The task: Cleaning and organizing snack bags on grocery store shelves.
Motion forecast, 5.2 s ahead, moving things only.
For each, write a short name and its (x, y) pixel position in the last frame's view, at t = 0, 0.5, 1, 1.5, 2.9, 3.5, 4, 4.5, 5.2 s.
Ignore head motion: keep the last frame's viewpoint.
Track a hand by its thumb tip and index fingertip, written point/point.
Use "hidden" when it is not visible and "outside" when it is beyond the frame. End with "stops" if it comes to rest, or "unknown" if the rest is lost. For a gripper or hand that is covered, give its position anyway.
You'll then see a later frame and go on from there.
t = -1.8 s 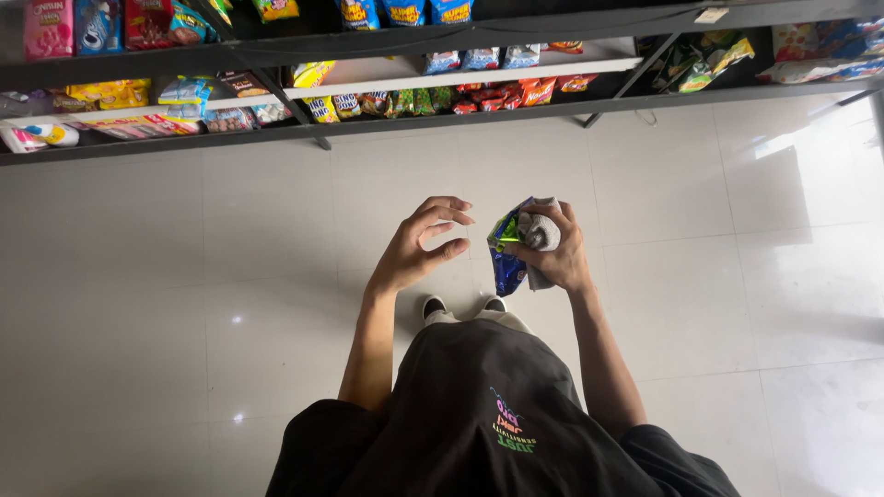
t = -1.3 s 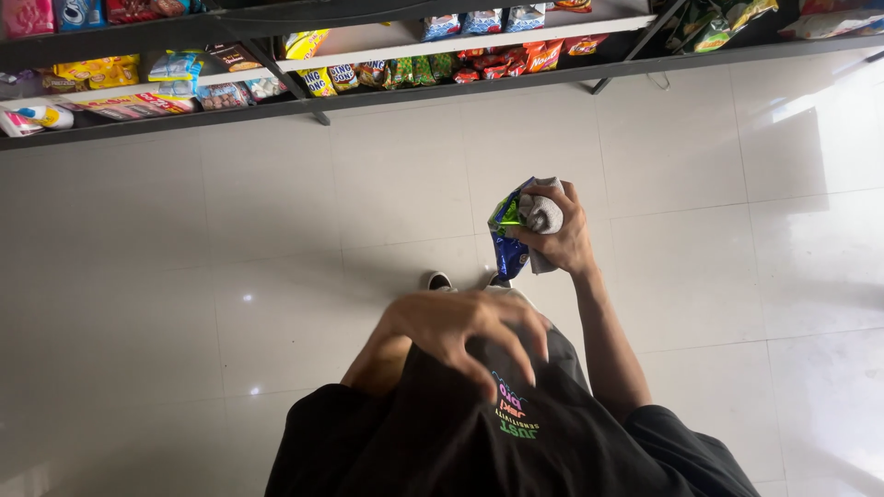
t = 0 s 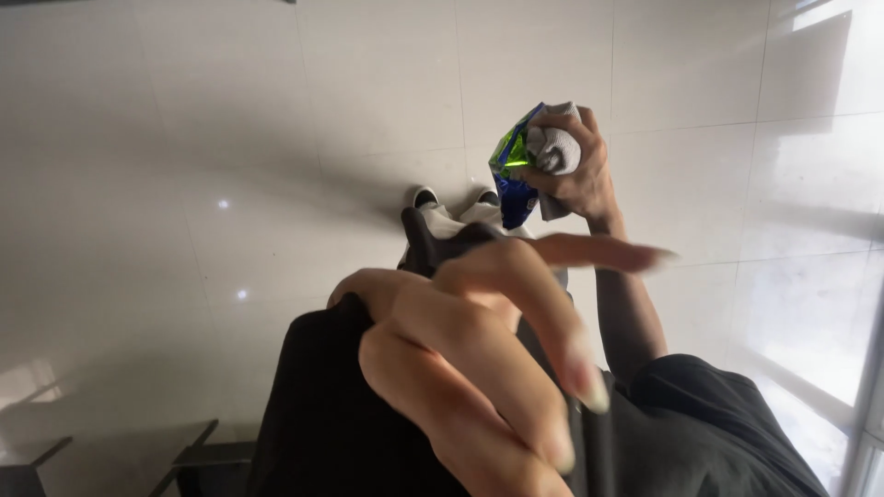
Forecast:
grey cleaning cloth: (555, 153) (535, 141) (531, 121) (520, 61) (494, 22) outside outside (557, 24) (522, 40)
blue and green fish crackers bag: (515, 168) (495, 156) (480, 131) (470, 72) outside outside (484, 46) (480, 27) (419, 11)
left hand: (527, 416)/(519, 400) (490, 384)/(499, 345) (449, 133)/(460, 60) (460, 66)/(481, 56) outside outside (488, 79)/outside (467, 76)/outside (437, 20)/outside
right hand: (514, 174)/(531, 122) (491, 160)/(511, 109) (483, 152)/(509, 89) (481, 84)/(500, 27) (457, 54)/(471, 4) outside outside (524, 37)/outside (502, 29)/outside

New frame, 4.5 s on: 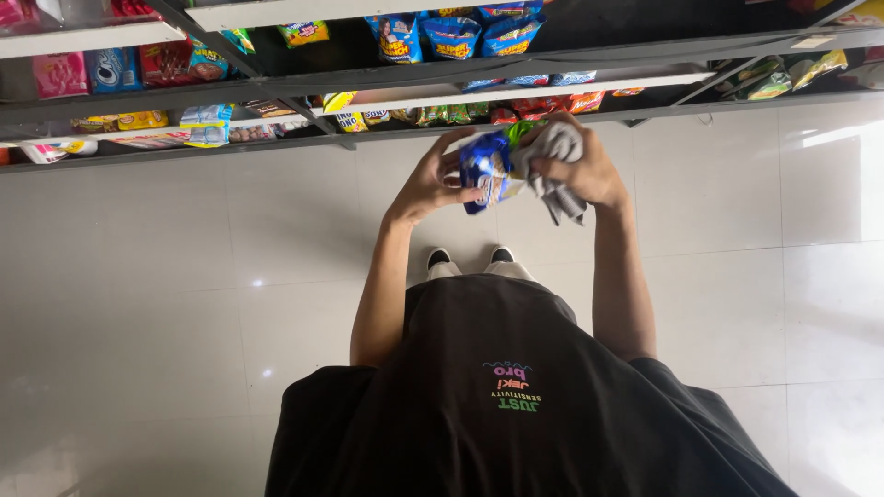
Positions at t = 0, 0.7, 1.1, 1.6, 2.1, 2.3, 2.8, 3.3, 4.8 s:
grey cleaning cloth: (551, 163) (526, 173) (492, 172) (481, 161) (546, 163) (552, 188) (533, 121) (488, 93) (458, 99)
blue and green fish crackers bag: (493, 166) (441, 154) (454, 182) (435, 181) (346, 52) outside outside outside outside
blue and green fish crackers bag: hidden hidden hidden hidden hidden outside outside outside (312, 2)
left hand: (483, 199)/(476, 130) (462, 160)/(438, 139) (483, 197)/(474, 155) (472, 198)/(468, 156) (395, 84)/(372, 50) (380, 5)/outside outside outside (287, 21)/(282, 30)
right hand: (526, 172)/(527, 133) (510, 166)/(524, 141) (465, 178)/(480, 147) (457, 165)/(465, 143) (538, 146)/(551, 140) (546, 169)/(558, 167) (517, 113)/(532, 98) (472, 90)/(482, 64) (443, 100)/(452, 73)

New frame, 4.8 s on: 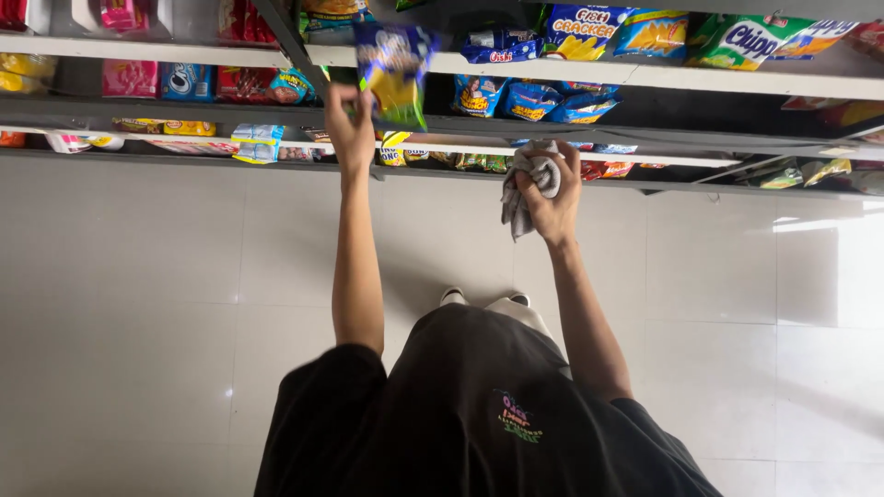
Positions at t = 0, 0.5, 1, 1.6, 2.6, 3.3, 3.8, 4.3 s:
grey cleaning cloth: (529, 182) (516, 233) (535, 279) (525, 293) (512, 315) (437, 326) (476, 295) (428, 323)
blue and green fish crackers bag: (394, 75) (463, 229) (496, 304) (494, 326) (491, 333) (416, 259) (411, 284) (407, 305)
left hand: (369, 91)/(361, 97) (489, 250)/(469, 224) (518, 327)/(493, 281) (521, 345)/(490, 297) (505, 353)/(485, 296) (394, 276)/(390, 256) (376, 290)/(383, 272) (379, 286)/(406, 259)
right hand: (516, 183)/(524, 157) (498, 229)/(512, 198) (518, 280)/(529, 257) (506, 294)/(514, 278) (496, 316)/(504, 299) (406, 341)/(424, 311) (458, 288)/(471, 272) (407, 321)/(415, 298)

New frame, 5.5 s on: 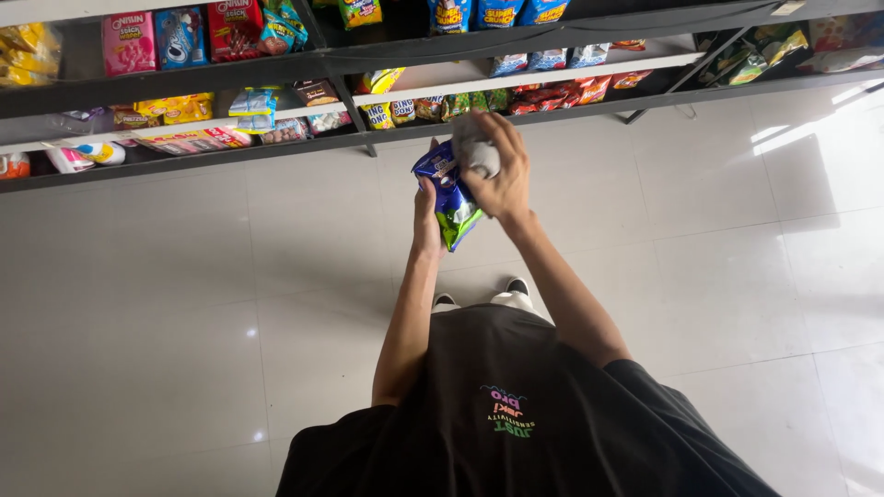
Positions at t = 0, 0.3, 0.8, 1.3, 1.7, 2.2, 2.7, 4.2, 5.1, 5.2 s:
grey cleaning cloth: (475, 149) (446, 189) (433, 209) (435, 194) (445, 153) (443, 165) (444, 173) outside outside outside
blue and green fish crackers bag: (447, 193) (435, 168) (422, 165) (400, 185) (426, 208) (425, 210) (427, 197) outside outside outside
left hand: (422, 171)/(447, 150) (410, 168)/(449, 148) (388, 170)/(425, 146) (371, 180)/(373, 148) (402, 190)/(397, 151) (392, 176)/(427, 151) (396, 184)/(420, 164) outside outside outside
right hand: (454, 165)/(474, 110) (430, 230)/(436, 149) (421, 258)/(420, 181) (417, 225)/(427, 160) (428, 168)/(439, 118) (424, 184)/(434, 128) (425, 197)/(437, 138) outside stops

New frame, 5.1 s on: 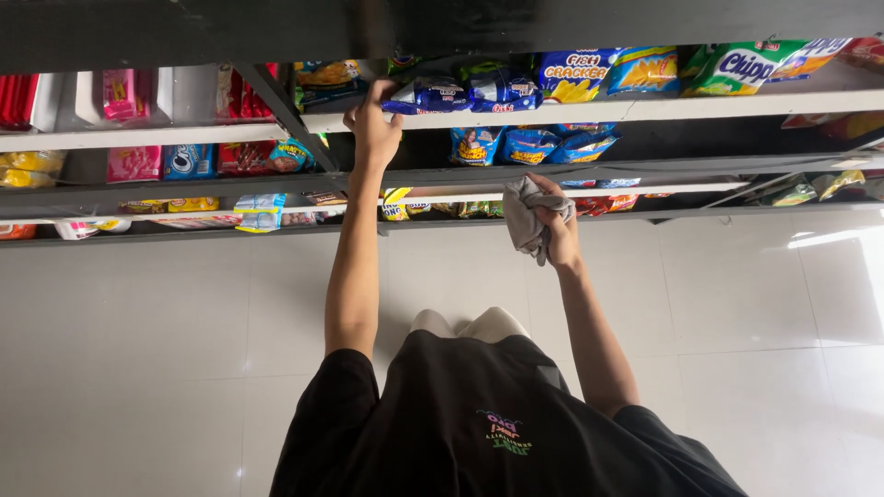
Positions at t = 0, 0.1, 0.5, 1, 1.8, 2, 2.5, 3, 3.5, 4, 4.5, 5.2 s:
grey cleaning cloth: (533, 215) (535, 215) (544, 216) (543, 189) (541, 188) (545, 190) (557, 191) (531, 184) (511, 183) (506, 188) (497, 189) (496, 173)
blue and green fish crackers bag: (405, 64) (405, 64) (405, 64) (405, 64) (405, 64) (405, 64) (405, 64) (405, 64) (405, 64) (417, 82) (390, 93) (401, 186)
left hand: (398, 116)/(395, 88) (405, 121)/(385, 86) (477, 142)/(474, 146) (497, 94)/(501, 103) (491, 97)/(499, 118) (506, 111)/(498, 128) (397, 150)/(398, 154) (401, 82)/(396, 70) (399, 82)/(396, 78) (412, 74)/(389, 85) (366, 97)/(371, 94) (387, 214)/(392, 210)
right hand: (538, 216)/(529, 177) (540, 215)/(531, 175) (549, 213)/(543, 173) (534, 192)/(539, 149) (540, 190)/(541, 151) (537, 188)/(539, 149) (553, 187)/(555, 148) (531, 188)/(535, 147) (510, 189)/(511, 151) (505, 195)/(508, 155) (497, 197)/(497, 155) (488, 185)/(488, 133)

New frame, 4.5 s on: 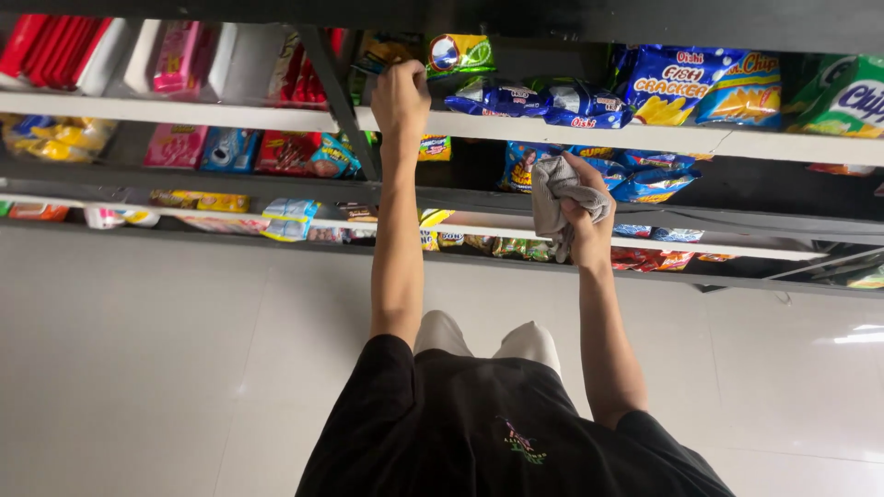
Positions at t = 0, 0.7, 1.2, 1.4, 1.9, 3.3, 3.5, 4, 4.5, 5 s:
grey cleaning cloth: (564, 199) (582, 170) (540, 239) (515, 263) (477, 282) (566, 382) (647, 359) (608, 393) (585, 387) (581, 377)
blue and green fish crackers bag: (460, 54) (498, 129) (526, 194) (509, 194) (478, 215) (637, 364) (646, 434) (661, 355) (598, 326) (619, 340)
left hand: (417, 84)/(423, 80) (430, 210)/(437, 207) (438, 250)/(431, 219) (459, 192)/(466, 206) (419, 236)/(465, 209) (500, 282)/(544, 289) (545, 282)/(593, 292) (514, 282)/(560, 288) (475, 291)/(521, 287) (477, 289)/(524, 278)
right hand: (564, 207)/(567, 159) (570, 184)/(576, 118) (509, 266)/(520, 186) (494, 318)/(492, 218) (443, 333)/(444, 239) (519, 414)/(554, 328) (603, 377)/(651, 308) (564, 424)/(596, 339) (551, 435)/(561, 347) (542, 400)/(558, 332)

